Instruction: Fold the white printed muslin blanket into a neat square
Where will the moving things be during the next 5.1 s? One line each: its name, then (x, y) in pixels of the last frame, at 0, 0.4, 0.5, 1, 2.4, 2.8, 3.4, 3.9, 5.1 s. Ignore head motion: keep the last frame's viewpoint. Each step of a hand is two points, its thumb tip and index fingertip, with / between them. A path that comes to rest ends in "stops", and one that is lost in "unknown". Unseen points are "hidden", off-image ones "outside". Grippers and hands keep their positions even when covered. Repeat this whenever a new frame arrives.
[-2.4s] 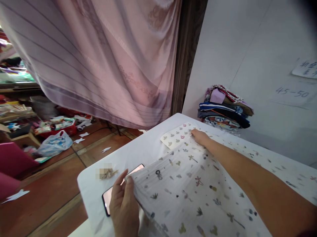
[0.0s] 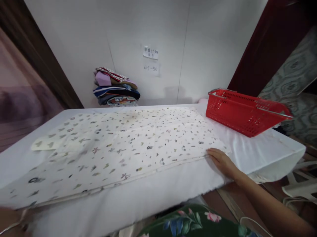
white printed muslin blanket: (141, 145) (142, 143) (143, 143) (151, 140) (146, 138) (148, 136) (147, 134) stops
right hand: (211, 157)/(206, 153) (192, 159)/(187, 158) (190, 159)/(185, 159) (187, 157)/(183, 159) (196, 157)/(191, 157) (210, 155)/(205, 154) (214, 152)/(209, 152) (217, 155)/(210, 153) (226, 149)/(229, 152)

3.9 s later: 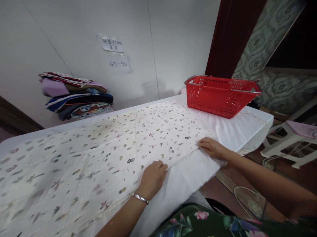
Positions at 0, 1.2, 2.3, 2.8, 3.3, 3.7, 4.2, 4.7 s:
white printed muslin blanket: (123, 146) (124, 143) (123, 143) (127, 145) (125, 153) (132, 149) (131, 152) (133, 151)
left hand: (165, 171)/(167, 169) (159, 172)/(166, 171) (160, 172)/(166, 171) (169, 176)/(176, 173) (160, 186)/(165, 181) (156, 189)/(158, 185) (142, 196)/(143, 192) (135, 201)/(137, 192)
right hand: (203, 147)/(196, 146) (211, 137)/(214, 139) (209, 139)/(212, 140) (223, 136)/(222, 136) (208, 138)/(204, 136) (170, 181)/(163, 181) (154, 191)/(151, 192) (149, 191)/(149, 191)

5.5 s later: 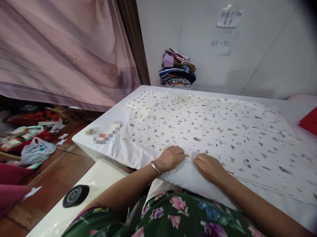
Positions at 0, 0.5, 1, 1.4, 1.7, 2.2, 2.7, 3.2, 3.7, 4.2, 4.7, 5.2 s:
white printed muslin blanket: (201, 126) (200, 123) (200, 124) (198, 125) (199, 124) (198, 125) (196, 124) (197, 123) (197, 124) (195, 122) (194, 118) (194, 118)
left hand: (185, 158)/(184, 158) (184, 159)/(187, 157) (185, 161)/(182, 159) (162, 150)/(163, 148) (157, 148)/(159, 146) (157, 149)/(158, 150) (154, 150)/(156, 149) (142, 145)/(145, 144) (140, 144)/(143, 144) (139, 143)/(138, 146) (122, 134)/(118, 136) (117, 132)/(116, 132)
right hand: (198, 162)/(197, 166) (195, 164)/(194, 166) (190, 160)/(189, 162) (184, 159)/(185, 161) (176, 155)/(176, 156) (172, 155)/(173, 158) (168, 156)/(166, 155) (164, 153)/(164, 155) (164, 151)/(163, 155) (162, 155)/(158, 155) (161, 158)/(156, 153) (159, 166)/(152, 154)

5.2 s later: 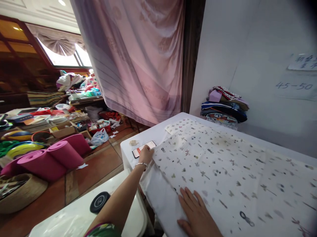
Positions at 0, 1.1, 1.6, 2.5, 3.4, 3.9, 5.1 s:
white printed muslin blanket: (245, 178) (224, 164) (218, 162) (213, 157) (216, 155) (222, 164) (283, 206)
left hand: (152, 151)/(151, 151) (153, 152)/(152, 153) (153, 152)/(153, 153) (153, 152)/(153, 154) (152, 150)/(152, 152) (152, 150)/(152, 151) (199, 167)/(199, 160)
right hand: (181, 222)/(177, 198) (182, 210)/(174, 192) (172, 141)/(169, 142) (170, 140)/(169, 141) (172, 138)/(170, 138) (180, 141)/(179, 135) (197, 159)/(195, 161)

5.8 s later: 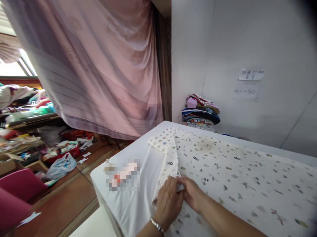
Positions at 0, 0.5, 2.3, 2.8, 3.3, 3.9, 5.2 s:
white printed muslin blanket: (238, 181) (219, 173) (294, 211) (289, 213) (312, 214) outside outside
left hand: (178, 193)/(180, 187) (162, 192)/(167, 190) outside unknown
right hand: (176, 178)/(173, 177) (164, 164)/(162, 164) outside outside outside outside unknown

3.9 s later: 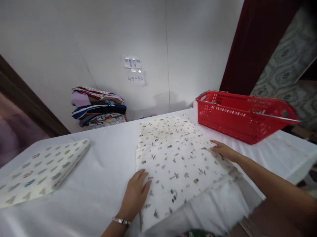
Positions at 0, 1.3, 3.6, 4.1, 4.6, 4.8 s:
white printed muslin blanket: (174, 158) (176, 155) (177, 157) (178, 161) (174, 161) (173, 166)
left hand: (149, 181)/(149, 174) (155, 217)/(161, 203) (152, 213)/(157, 210) (153, 214)/(147, 208) (126, 231)/(129, 226) (110, 234)/(115, 226)
right hand: (210, 148)/(209, 141) (237, 165)/(238, 166) (244, 162)/(244, 165) unknown

